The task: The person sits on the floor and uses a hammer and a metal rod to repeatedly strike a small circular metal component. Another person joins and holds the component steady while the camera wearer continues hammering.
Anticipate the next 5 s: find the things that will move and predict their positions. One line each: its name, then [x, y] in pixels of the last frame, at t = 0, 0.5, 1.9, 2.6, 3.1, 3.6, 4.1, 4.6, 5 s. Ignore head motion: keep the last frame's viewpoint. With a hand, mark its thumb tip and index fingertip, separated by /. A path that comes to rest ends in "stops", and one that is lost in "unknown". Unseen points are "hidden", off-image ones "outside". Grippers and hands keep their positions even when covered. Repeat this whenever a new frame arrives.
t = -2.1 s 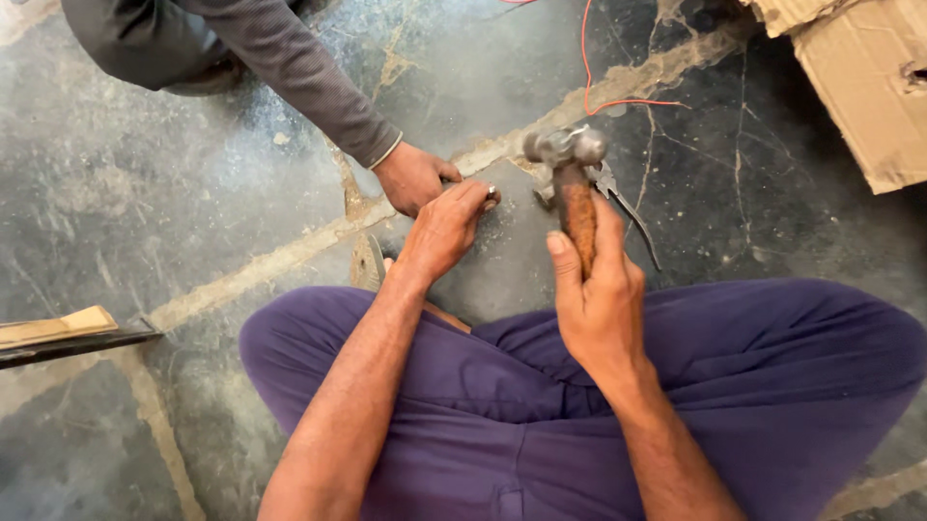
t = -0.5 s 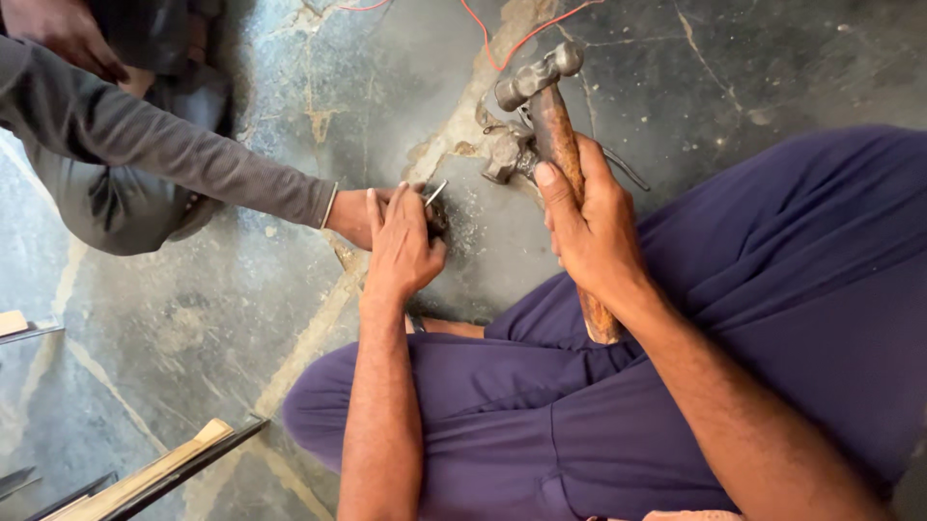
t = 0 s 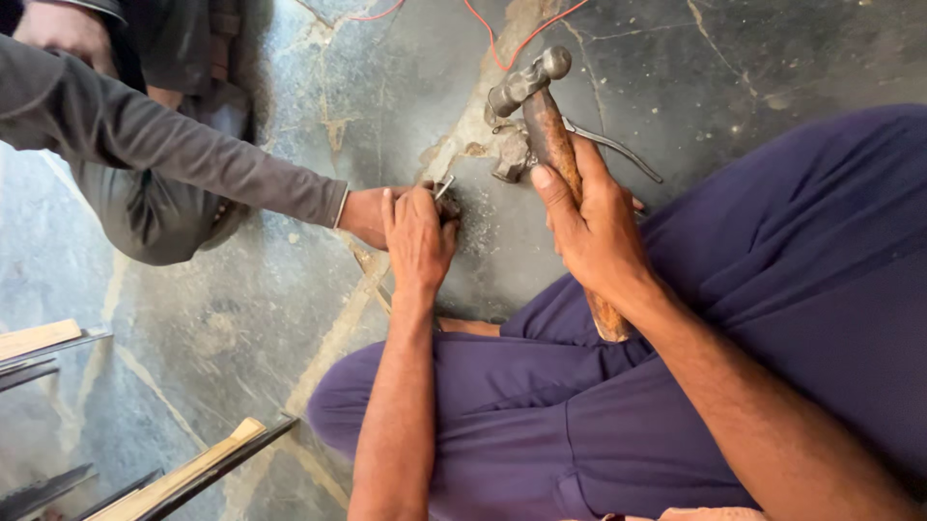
ball-peen hammer with wooden handle: [561, 174] [562, 176] [557, 175] [485, 206] [472, 206] [580, 161] [518, 185] [466, 223] [490, 201]
thin metal rod: [442, 190] [403, 198] [436, 175] [430, 182] [441, 180] [442, 184] stops
left hand: [451, 223]/[434, 192] [406, 199]/[413, 199] [452, 182]/[447, 179] [442, 187]/[436, 186] [448, 186]/[438, 186] [444, 195]/[436, 193] [418, 182]/[418, 181] [448, 207]/[439, 205] [443, 200]/[436, 193]
right hand: [539, 173]/[545, 145] [540, 178]/[549, 152] [537, 174]/[545, 160] [467, 221]/[477, 156] [462, 225]/[465, 160] [458, 230]/[468, 164] [508, 188]/[530, 130] [455, 240]/[460, 179] [456, 235]/[463, 187]

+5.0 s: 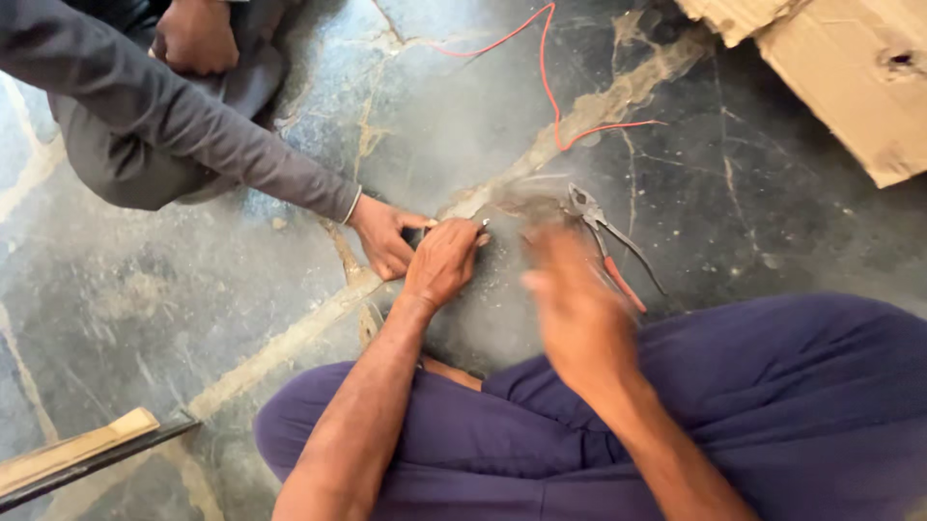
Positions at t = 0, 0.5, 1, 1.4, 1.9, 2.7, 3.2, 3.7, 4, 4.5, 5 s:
ball-peen hammer with wooden handle: [558, 253] [607, 235] [607, 244] [605, 244] [598, 245] [572, 260] [564, 251] [581, 238] [581, 245] [577, 240] [535, 262]
thin metal rod: [482, 226] [480, 213] [478, 200] [451, 206] [472, 217] [471, 221] [460, 223] [476, 237] [476, 261] [467, 227] [473, 226]
left hand: [482, 237]/[477, 229] [481, 245]/[485, 230] [480, 216]/[476, 211] [449, 201]/[453, 197] [480, 227]/[476, 220] [471, 231]/[472, 218] [467, 243]/[461, 239] [473, 245]/[473, 229] [469, 261]/[481, 247] [475, 237]/[472, 230] [473, 237]/[470, 232]
right hand: [517, 274]/[533, 233] [595, 232]/[602, 206] [590, 238]/[602, 205] [591, 239]/[597, 212] [586, 242]/[597, 211] [545, 260]/[578, 205] [546, 272]/[587, 225] [564, 242]/[586, 200] [566, 245]/[586, 207] [564, 240]/[582, 205] [519, 272]/[540, 225]

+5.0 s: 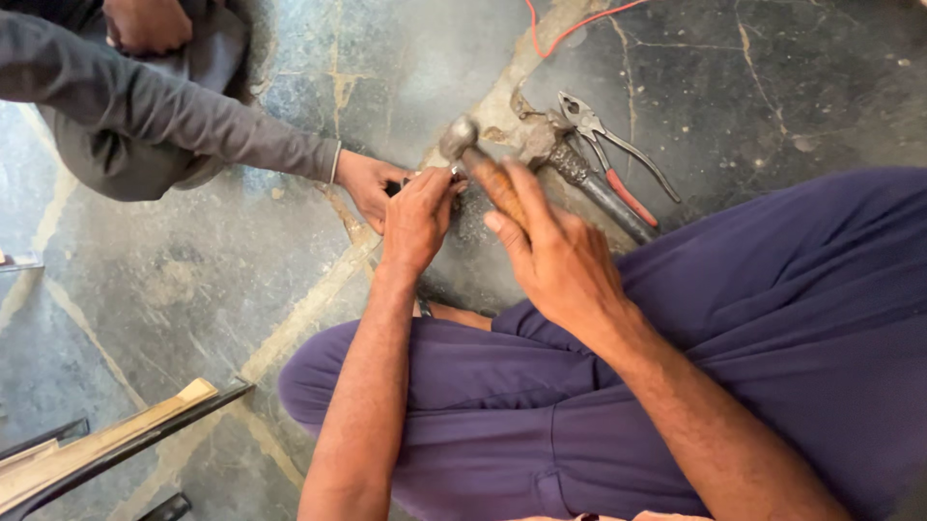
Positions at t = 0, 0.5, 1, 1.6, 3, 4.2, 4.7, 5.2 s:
ball-peen hammer with wooden handle: [513, 207] [508, 227] [487, 217] [551, 188] [474, 168] [566, 153] [561, 152] [537, 186]
thin metal rod: [455, 174] hidden hidden [425, 158] [432, 144] [434, 175] [447, 169] [457, 184]
left hand: [457, 186]/[452, 181] [450, 193]/[448, 181] [449, 184]/[442, 177] [437, 174]/[431, 171] [444, 169]/[449, 158] [448, 185]/[445, 176] [456, 188]/[454, 179] [459, 193]/[458, 182]
right hand: [495, 221]/[515, 165] [485, 227]/[506, 164] [469, 221]/[488, 158] [533, 189]/[546, 144] [463, 193]/[481, 131] [545, 150]/[566, 101] [544, 156]/[566, 104] [516, 184]/[530, 140]

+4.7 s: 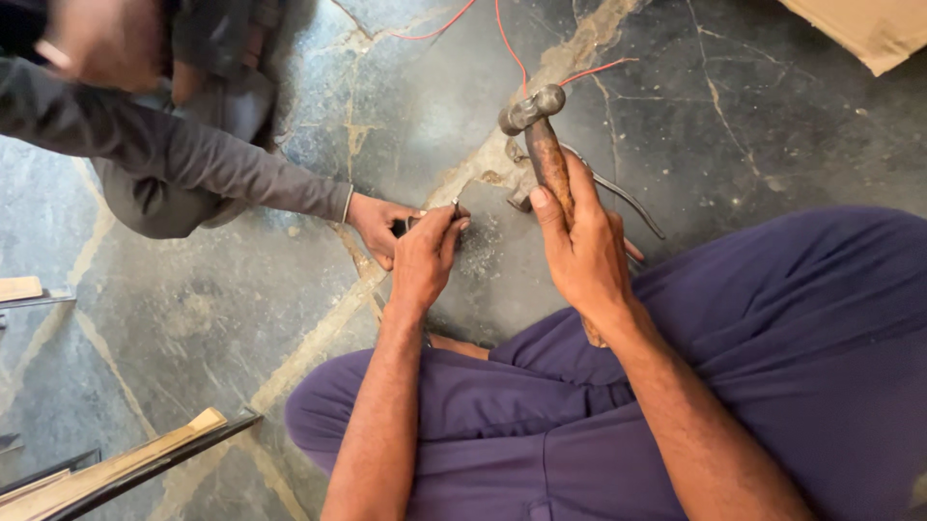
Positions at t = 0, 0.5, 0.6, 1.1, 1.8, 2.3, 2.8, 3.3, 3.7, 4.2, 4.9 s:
ball-peen hammer with wooden handle: [556, 191] [536, 221] [526, 232] [517, 246] [518, 248] [518, 247] [518, 247] [504, 253] [561, 222] [557, 159] [629, 162]
thin metal rod: [455, 207] [464, 220] [459, 214] [455, 213] [457, 206] [467, 209] [466, 212] [458, 217] [441, 212] [461, 202] [459, 225]
dark cylindrical metal component: [411, 227] [411, 227] [411, 227] [411, 227] [411, 227] [411, 227] [411, 227] [411, 227] [411, 227] [451, 222] [446, 228]
left hand: [463, 224]/[461, 216] [466, 229]/[465, 219] [463, 229]/[462, 219] [461, 226]/[460, 216] [462, 220]/[458, 208] [468, 223]/[466, 212] [466, 224]/[463, 213] [459, 227]/[457, 218] [451, 226]/[449, 220] [465, 246]/[456, 206] [464, 253]/[450, 203]
right hand: [541, 194]/[559, 150] [517, 220]/[529, 181] [506, 232]/[519, 194] [502, 248]/[517, 205] [503, 249]/[515, 206] [503, 249]/[518, 205] [502, 247]/[516, 205] [488, 254]/[503, 202] [542, 219]/[551, 178] [546, 175]/[568, 124] [479, 219]/[478, 189]

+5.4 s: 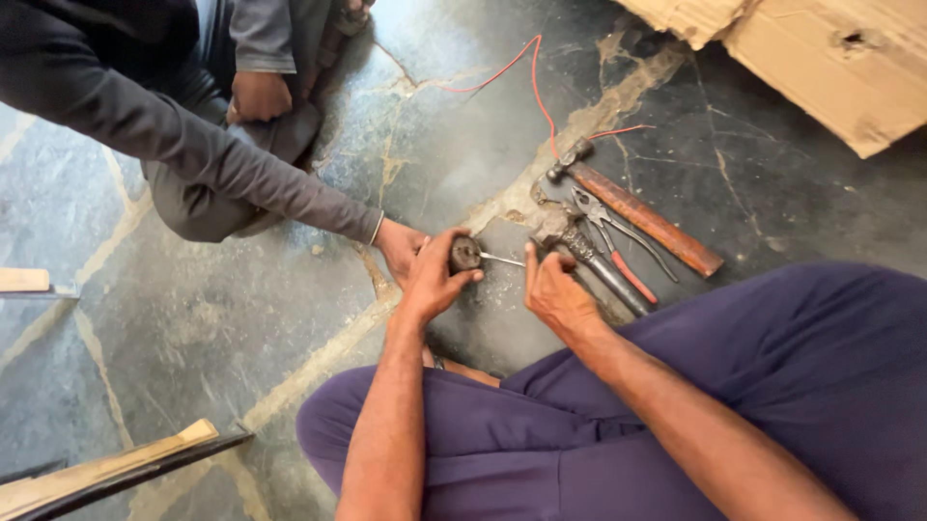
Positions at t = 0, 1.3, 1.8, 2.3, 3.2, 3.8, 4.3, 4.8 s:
ball-peen hammer with wooden handle: [634, 211] [634, 211] [634, 211] [633, 218] [577, 263] [567, 280] [587, 271] [598, 257]
thin metal rod: [504, 260] [517, 255] [511, 232] [506, 227] [513, 242] [512, 242] [512, 242] [499, 232]
dark cylindrical metal component: [463, 255] [490, 257] [461, 245] [449, 252] stops
left hand: [480, 277]/[467, 234] [507, 264]/[507, 234] [509, 250]/[513, 244] [510, 240]/[511, 231] [507, 254]/[511, 245] [504, 252]/[510, 245] [501, 252]/[507, 243] [486, 254]/[492, 242]
right hand: [542, 273]/[534, 242] [529, 253]/[533, 253] [570, 188]/[594, 174] [605, 215]/[631, 196] [561, 276]/[579, 243] [556, 292]/[570, 261] [575, 281]/[590, 245] [579, 277]/[596, 249]

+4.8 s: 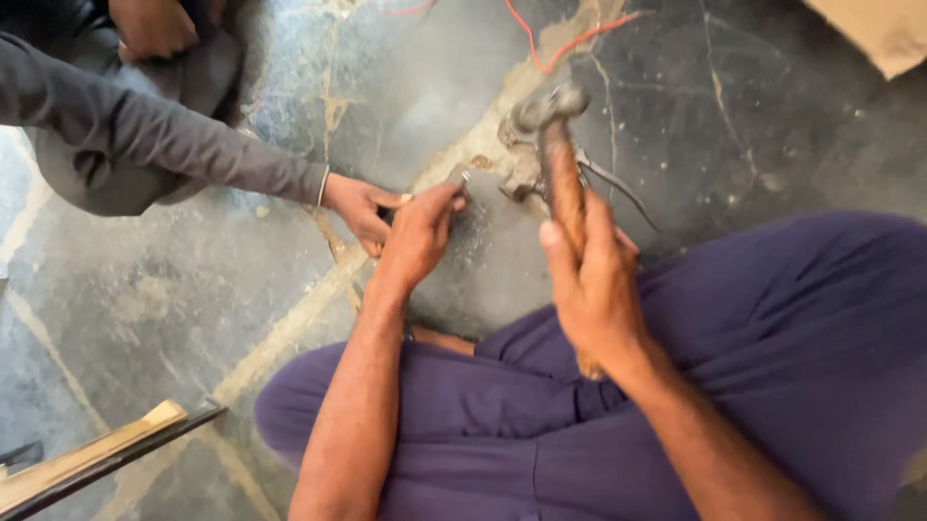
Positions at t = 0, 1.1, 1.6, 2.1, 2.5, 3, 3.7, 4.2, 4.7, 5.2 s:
ball-peen hammer with wooden handle: [568, 213] [534, 243] [546, 235] [546, 237] [547, 236] [551, 241] [564, 234] [567, 210] stops
thin metal rod: [463, 181] [478, 197] [473, 189] [490, 198] [479, 185] [480, 189] [485, 188] [470, 181] [465, 183] [454, 180]
left hand: [450, 208]/[457, 194] [464, 211]/[472, 195] [466, 206]/[469, 196] [475, 212]/[479, 197] [469, 203]/[474, 194] [465, 209]/[474, 191] [471, 206]/[479, 188] [456, 208]/[465, 196] [467, 198]/[469, 197] [459, 193]/[462, 192]
right hand: [548, 236]/[568, 200] [516, 258]/[535, 220] [527, 250]/[543, 213] [525, 250]/[541, 215] [527, 251]/[541, 218] [531, 250]/[544, 217] [547, 241]/[566, 204] [549, 232]/[565, 202] [545, 223]/[554, 197] [540, 228]/[556, 198]

